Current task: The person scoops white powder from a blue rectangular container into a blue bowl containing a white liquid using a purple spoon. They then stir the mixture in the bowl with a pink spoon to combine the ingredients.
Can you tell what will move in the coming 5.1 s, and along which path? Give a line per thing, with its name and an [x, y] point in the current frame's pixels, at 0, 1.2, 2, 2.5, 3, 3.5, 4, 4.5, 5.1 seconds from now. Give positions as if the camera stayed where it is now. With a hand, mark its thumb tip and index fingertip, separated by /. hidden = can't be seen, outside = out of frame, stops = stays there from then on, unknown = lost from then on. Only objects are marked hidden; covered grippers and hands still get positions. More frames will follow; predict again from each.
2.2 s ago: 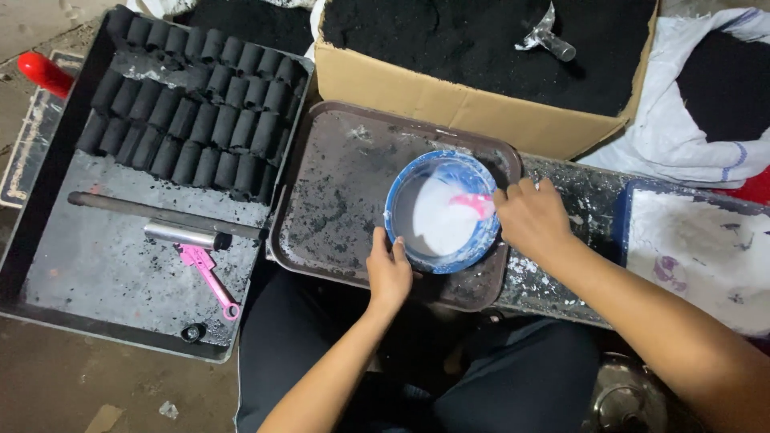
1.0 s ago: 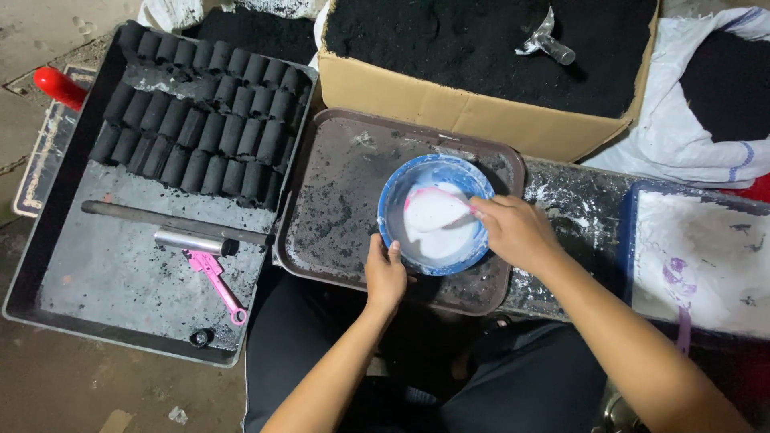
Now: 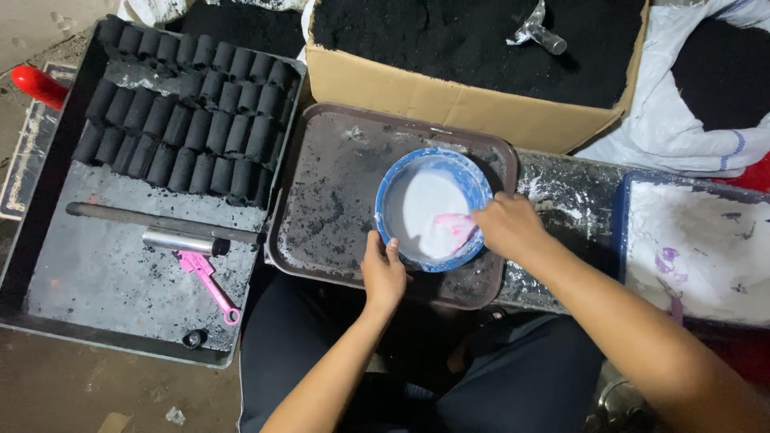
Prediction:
pink spoon: [462, 225] [468, 185] [432, 233] [413, 190] [462, 210] [446, 220] [416, 201] [448, 184] [457, 206]
blue bowl: [433, 209] [433, 207] [426, 203] [425, 204] [423, 201] [428, 202] [424, 202] [420, 199] [416, 202]
left hand: [392, 240]/[393, 243] [388, 232]/[386, 231] [383, 237]/[386, 240] [386, 238]/[388, 241] [383, 237]/[386, 240] [385, 238]/[387, 242] [382, 239]/[385, 241] [376, 230]/[376, 233] [368, 219]/[364, 221]
right hand: [492, 229]/[486, 229] [498, 191]/[493, 186] [465, 244]/[449, 233] [442, 194]/[431, 186] [482, 231]/[488, 228] [472, 232]/[457, 236] [442, 212]/[434, 218] [479, 190]/[467, 181] [487, 198]/[479, 196]

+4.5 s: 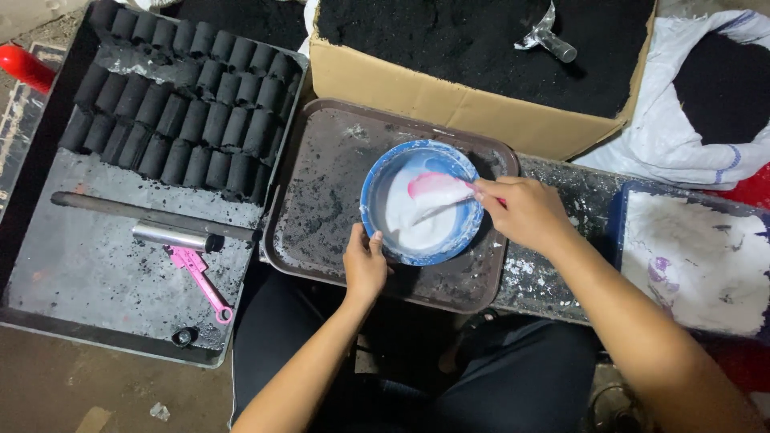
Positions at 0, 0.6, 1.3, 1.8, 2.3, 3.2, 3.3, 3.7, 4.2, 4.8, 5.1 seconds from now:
pink spoon: [452, 189] [459, 210] [411, 182] [456, 219] [429, 181] [429, 182] [414, 197] [430, 213] [407, 239] [405, 198] [449, 208]
left hand: [377, 232]/[376, 234] [368, 220]/[364, 222] [369, 222]/[365, 220] [366, 232]/[365, 230] [366, 238]/[365, 236] [366, 237]/[365, 235] [370, 235]/[367, 231] [366, 236]/[365, 232] stops
right hand: [484, 196]/[472, 186] [490, 204]/[482, 201] [440, 185]/[433, 182] [485, 236]/[478, 229] [461, 203]/[452, 193] [458, 210]/[451, 192] [443, 223]/[431, 205] [463, 227]/[448, 215] [439, 255]/[426, 243] [431, 207]/[416, 198] [478, 232]/[469, 217]

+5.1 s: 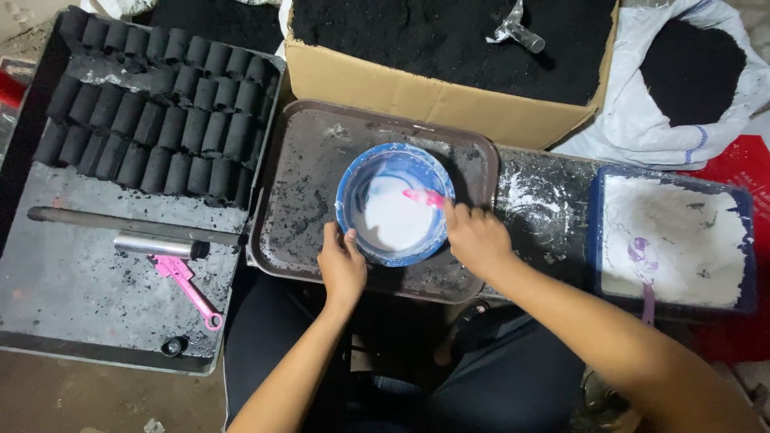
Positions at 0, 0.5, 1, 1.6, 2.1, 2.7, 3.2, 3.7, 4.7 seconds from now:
pink spoon: [431, 198] [420, 224] [389, 209] [422, 190] [433, 194] [422, 227] [393, 204] [413, 189] [408, 225]
right hand: [461, 220]/[451, 206] [442, 240]/[434, 240] [412, 221]/[405, 221] [452, 206]/[443, 192] [463, 195]/[446, 190] [453, 237]/[434, 238] [424, 209]/[407, 201] [449, 196]/[435, 184] [442, 232]/[420, 232]

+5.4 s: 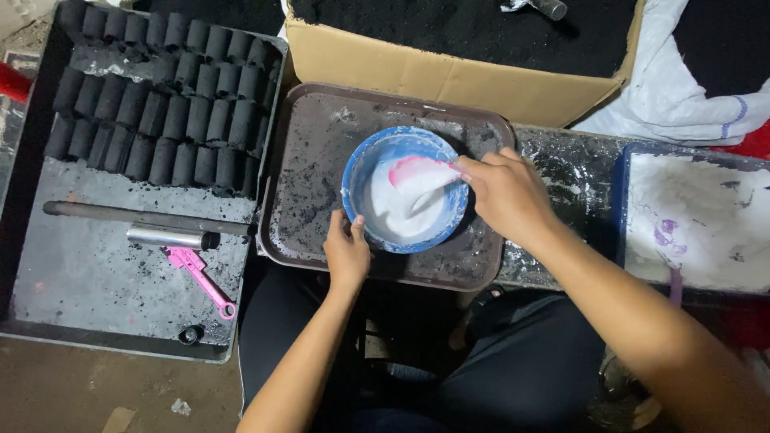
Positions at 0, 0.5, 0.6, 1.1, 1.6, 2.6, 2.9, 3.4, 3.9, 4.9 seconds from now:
pink spoon: [433, 174] [445, 171] [443, 173] [428, 202] [444, 189] [424, 206] [401, 211] [415, 168] [431, 163] [398, 195]
right hand: [471, 177]/[454, 166] [478, 174]/[457, 164] [470, 173]/[460, 170] [464, 218]/[454, 209] [478, 214]/[466, 198] [455, 228]/[445, 226] [427, 220]/[428, 235] [450, 186]/[441, 172] [454, 163]/[447, 160] [430, 203]/[413, 193]

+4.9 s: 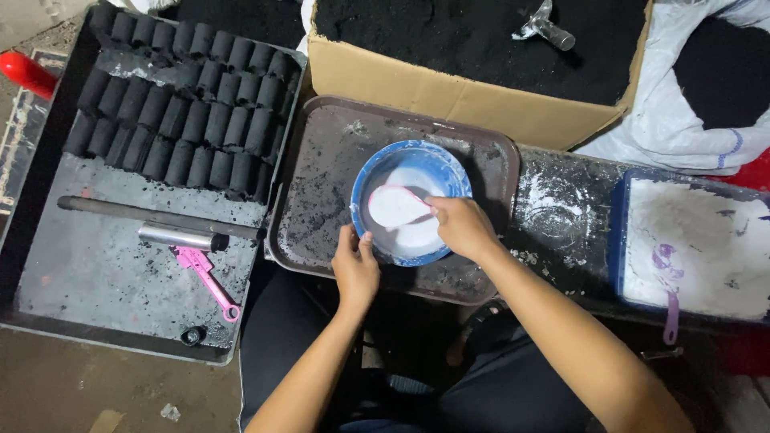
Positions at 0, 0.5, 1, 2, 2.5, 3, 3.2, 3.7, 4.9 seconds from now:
pink spoon: [408, 206] [439, 180] [442, 199] [426, 191] [443, 190] [438, 219] [414, 221] [419, 198] [447, 216]
right hand: [439, 215]/[422, 204] [472, 186]/[457, 179] [467, 193]/[457, 189] [457, 191]/[446, 186] [468, 191]/[456, 189] [461, 224]/[449, 216] [440, 223]/[425, 222] [452, 202]/[438, 196] [478, 223]/[466, 217]

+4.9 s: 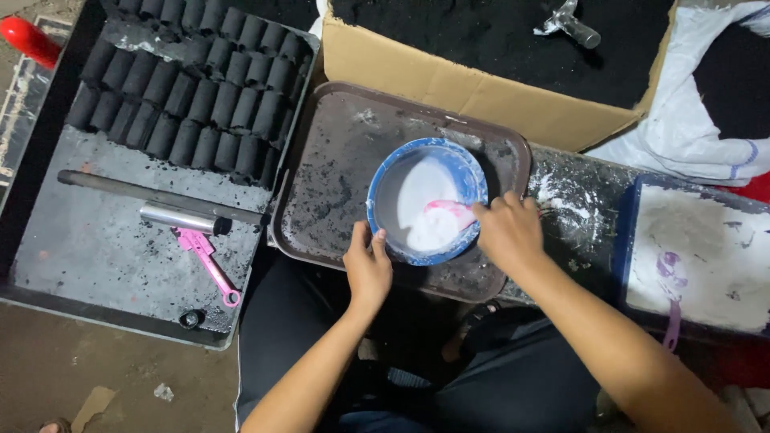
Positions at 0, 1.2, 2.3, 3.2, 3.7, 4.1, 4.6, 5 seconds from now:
pink spoon: [455, 213] [464, 181] [462, 192] [475, 199] stops
blue bowl: [427, 201] [418, 195] [428, 200] [443, 201] stops
purple spoon: [673, 297] [673, 297] [673, 297] [721, 301] outside outside [752, 320] [746, 309]
left hand: [377, 231]/[379, 230] [371, 216]/[370, 219] [383, 225]/[383, 232] [401, 228]/[400, 236] [406, 233]/[406, 235] stops
right hand: [488, 222]/[476, 215] [499, 190]/[480, 181] [488, 196]/[485, 194] [711, 316]/[717, 330] [764, 348]/[766, 344] outside [741, 327]/[729, 321] [731, 312]/[719, 307]

